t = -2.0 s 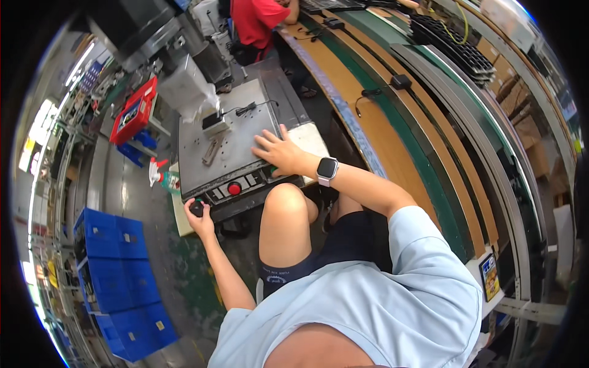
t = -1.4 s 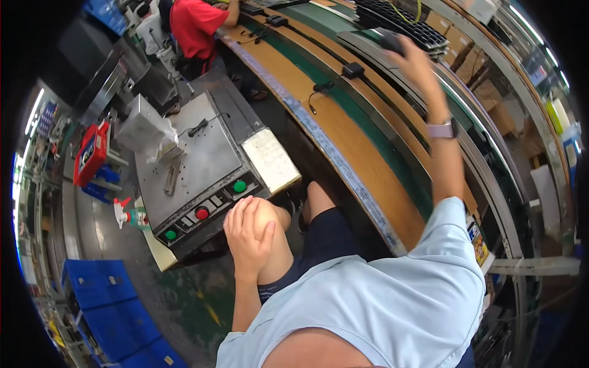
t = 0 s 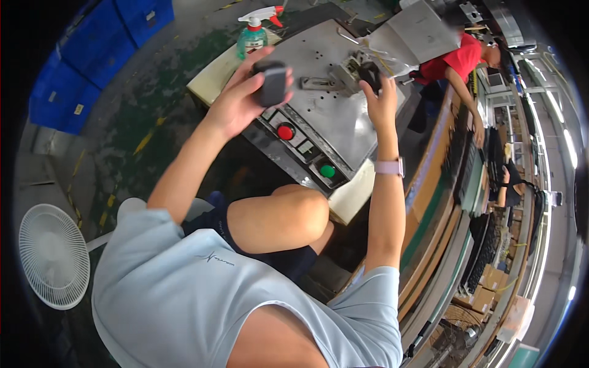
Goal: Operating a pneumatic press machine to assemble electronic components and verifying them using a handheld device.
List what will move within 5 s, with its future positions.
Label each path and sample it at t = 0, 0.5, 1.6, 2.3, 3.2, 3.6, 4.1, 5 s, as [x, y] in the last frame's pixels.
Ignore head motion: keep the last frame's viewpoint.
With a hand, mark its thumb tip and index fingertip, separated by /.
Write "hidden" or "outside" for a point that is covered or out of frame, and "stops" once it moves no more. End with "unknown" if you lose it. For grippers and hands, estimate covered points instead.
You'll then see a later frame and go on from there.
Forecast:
black power adapter with cable: [270, 83] [240, 98] [420, 330] hidden hidden hidden hidden hidden
black power adapter with cable: [370, 75] [355, 67] hidden [360, 69] [214, 129] [246, 99] [358, 131] hidden
black power adapter with cable: hidden hidden [368, 334] [388, 329] [355, 65] [358, 69] stops
left hand: [263, 80]/[275, 53] [249, 108]/[248, 92] [318, 238]/[337, 223] [346, 70]/[355, 53] [226, 130]/[230, 112] [252, 108]/[252, 89] [351, 142]/[367, 104] [320, 178]/[331, 166]
right hand: [362, 85]/[378, 70] [351, 82]/[359, 55] [419, 329]/[423, 335] [376, 330]/[391, 334] [356, 72]/[362, 53] [346, 101]/[362, 66] [321, 159]/[325, 135] [385, 313]/[395, 320]

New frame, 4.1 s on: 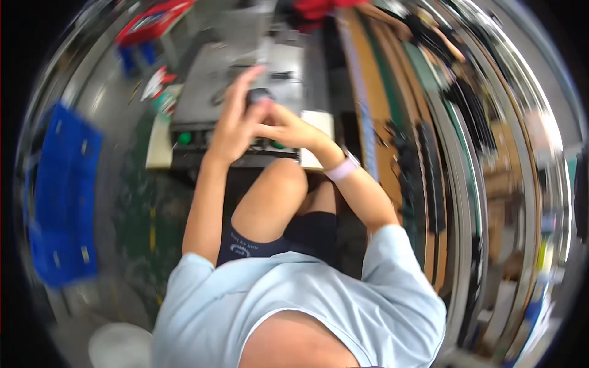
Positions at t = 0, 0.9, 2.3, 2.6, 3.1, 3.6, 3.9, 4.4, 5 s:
black power adapter with cable: [243, 61] [243, 61] [179, 150] [175, 146] [401, 86] [476, 231] hidden hidden hidden
black power adapter with cable: hidden [438, 219] [244, 60] [244, 60] [244, 60] [244, 60] [244, 60] [244, 55] [180, 157]
black power adapter with cable: [438, 211] [438, 211] [438, 211] [438, 211] [438, 211] [438, 211] [447, 210] [392, 78] [240, 62]
left hand: [259, 108]/[251, 77] [270, 150]/[271, 136] [190, 144]/[181, 135] [191, 144]/[179, 133] [292, 156]/[290, 143] [292, 191]/[291, 187] [260, 168]/[254, 170] [236, 66]/[233, 42] [190, 156]/[181, 143]
right hand: [249, 134]/[243, 119] [428, 221]/[443, 221] [263, 90]/[252, 62] [287, 147]/[276, 108] [398, 110]/[404, 105] [451, 212]/[463, 214] [440, 208]/[456, 203] [396, 96]/[400, 69] [256, 80]/[243, 56]

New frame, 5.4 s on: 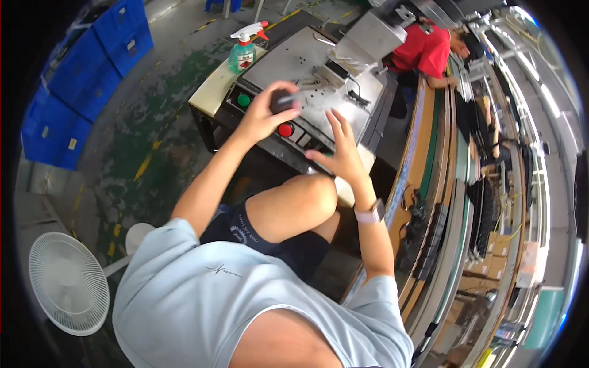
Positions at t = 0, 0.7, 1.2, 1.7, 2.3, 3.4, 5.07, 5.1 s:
black power adapter with cable: [283, 100] [449, 284] hidden hidden hidden hidden hidden hidden
black power adapter with cable: [337, 70] [337, 70] [337, 70] [343, 65] [230, 113] [411, 130] hidden hidden
black power adapter with cable: [416, 273] [416, 273] [425, 275] [483, 191] [338, 67] hidden [324, 58] [314, 55]
black power adapter with cable: [428, 259] [428, 259] [428, 259] [428, 259] hidden hidden [402, 113] [391, 102]
left hand: [294, 115]/[295, 94] [314, 209]/[319, 199] [312, 211]/[305, 200] [335, 64]/[341, 43] [235, 111]/[236, 97] [360, 154]/[375, 127] [318, 64]/[325, 44] [305, 59]/[316, 40]
right hand: [315, 151]/[328, 113] [448, 276]/[456, 283] [417, 271]/[428, 278] [466, 196]/[486, 183] [335, 73]/[335, 54] [405, 151]/[410, 145] [405, 128]/[417, 113] [388, 112]/[399, 97]

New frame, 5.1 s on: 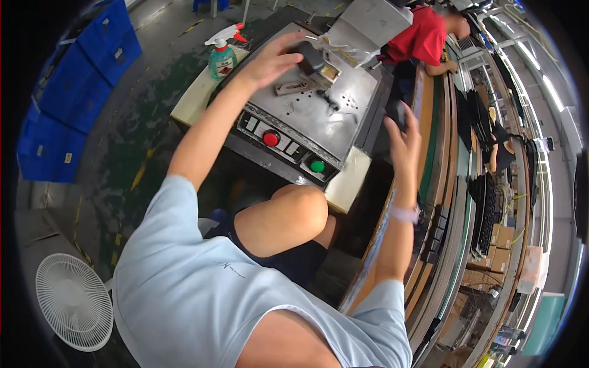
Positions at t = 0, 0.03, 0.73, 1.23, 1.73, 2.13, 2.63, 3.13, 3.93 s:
black power adapter with cable: [308, 58] [296, 56] [230, 115] [471, 225] hidden hidden hidden hidden hidden
black power adapter with cable: [398, 115] [385, 103] [327, 66] [327, 66] [327, 66] [327, 66] [287, 57] [223, 120] [397, 141]
black power adapter with cable: [431, 257] [431, 257] [431, 257] [431, 257] [428, 251] [492, 267] [377, 104] [324, 63] hidden
left hand: [301, 65]/[310, 42] [285, 61]/[298, 38] [243, 124]/[241, 105] [329, 232]/[345, 204] [325, 223]/[328, 213] [303, 80]/[303, 71] [272, 61]/[286, 38] [233, 123]/[229, 108] [343, 166]/[356, 132]
right hand: [401, 131]/[414, 113] [383, 114]/[394, 96] [323, 166]/[329, 125] [455, 234]/[464, 231] [426, 252]/[435, 258] [478, 260]/[500, 259] [369, 112]/[381, 98] [322, 71]/[322, 49] [389, 160]/[391, 152]

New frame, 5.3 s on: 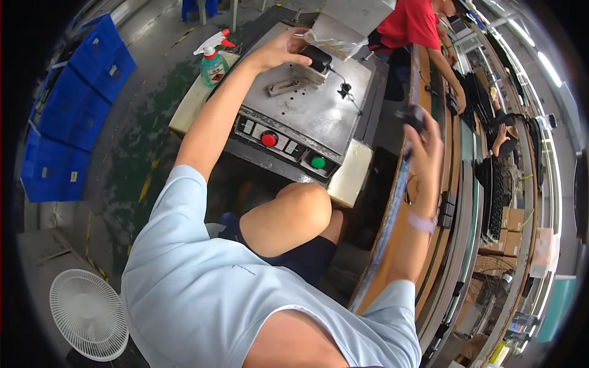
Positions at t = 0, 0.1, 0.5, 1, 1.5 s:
black power adapter with cable: [318, 60] [295, 67] [219, 137] [297, 116] [482, 248]
black power adapter with cable: [413, 120] [374, 91] [311, 58] hidden hidden
left hand: [305, 65]/[312, 39] [286, 70]/[296, 43] [230, 138]/[226, 118] [300, 129]/[306, 98] [312, 229]/[327, 198]
right hand: [409, 129]/[419, 111] [367, 98]/[377, 82] [308, 75]/[315, 49] [299, 152]/[304, 127] [475, 248]/[477, 256]

